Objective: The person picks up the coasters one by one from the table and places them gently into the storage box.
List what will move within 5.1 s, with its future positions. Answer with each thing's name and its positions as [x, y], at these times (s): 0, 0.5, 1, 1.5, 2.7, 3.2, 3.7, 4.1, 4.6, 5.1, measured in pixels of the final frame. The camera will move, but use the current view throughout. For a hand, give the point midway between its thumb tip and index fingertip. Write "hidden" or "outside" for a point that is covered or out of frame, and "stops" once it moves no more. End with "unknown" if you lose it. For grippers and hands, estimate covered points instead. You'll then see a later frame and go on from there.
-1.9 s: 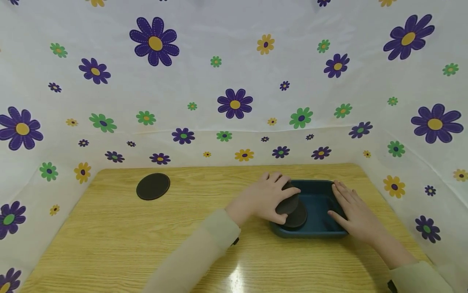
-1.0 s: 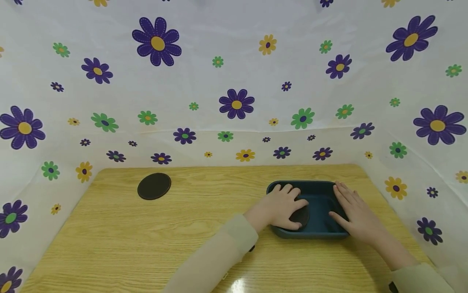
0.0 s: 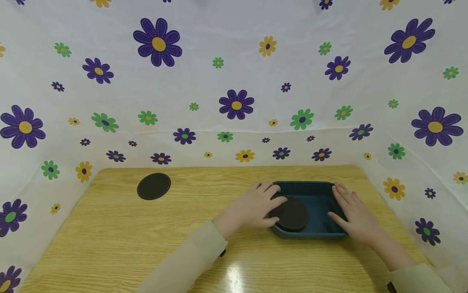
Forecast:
round black coaster: [154, 186] [154, 186] [154, 186] [154, 186] [154, 186] [154, 186] [157, 184] [158, 184] [165, 184] [178, 185]
left hand: [282, 207] [258, 204] [237, 202] [220, 201] [183, 189] [177, 184] [175, 183] [174, 183] [179, 185] [192, 187]

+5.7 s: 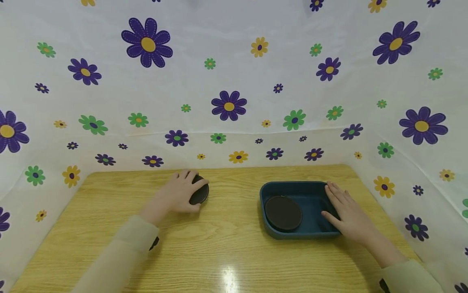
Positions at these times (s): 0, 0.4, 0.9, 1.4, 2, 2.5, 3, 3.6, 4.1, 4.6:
round black coaster: [194, 190] [209, 190] [230, 190] [253, 194] [274, 200] [286, 204] [286, 209] stops
left hand: [206, 191] [221, 191] [242, 193] [262, 198] [283, 204] [296, 208] [297, 212] [295, 211] [290, 209] [276, 208]

